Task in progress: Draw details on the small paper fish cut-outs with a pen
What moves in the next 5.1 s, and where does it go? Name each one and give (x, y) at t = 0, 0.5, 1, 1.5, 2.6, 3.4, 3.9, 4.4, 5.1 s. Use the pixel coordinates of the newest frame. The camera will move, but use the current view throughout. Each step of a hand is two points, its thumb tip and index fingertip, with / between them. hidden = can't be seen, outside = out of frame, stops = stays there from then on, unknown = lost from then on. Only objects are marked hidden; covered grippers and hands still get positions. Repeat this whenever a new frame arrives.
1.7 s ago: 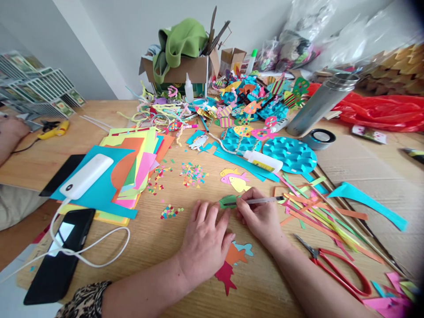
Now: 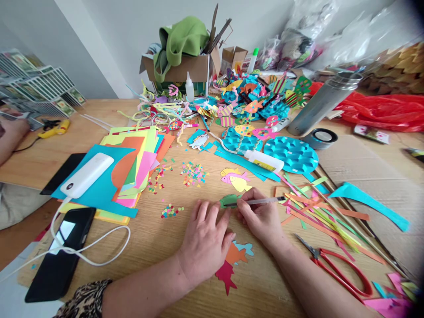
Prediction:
translucent pen with black tip: (254, 202) (253, 202) (253, 203) (263, 202) (258, 199) stops
right hand: (236, 200)/(241, 206) (236, 200)/(242, 207) (235, 200)/(241, 207) (243, 194)/(248, 203) (238, 197)/(245, 202) stops

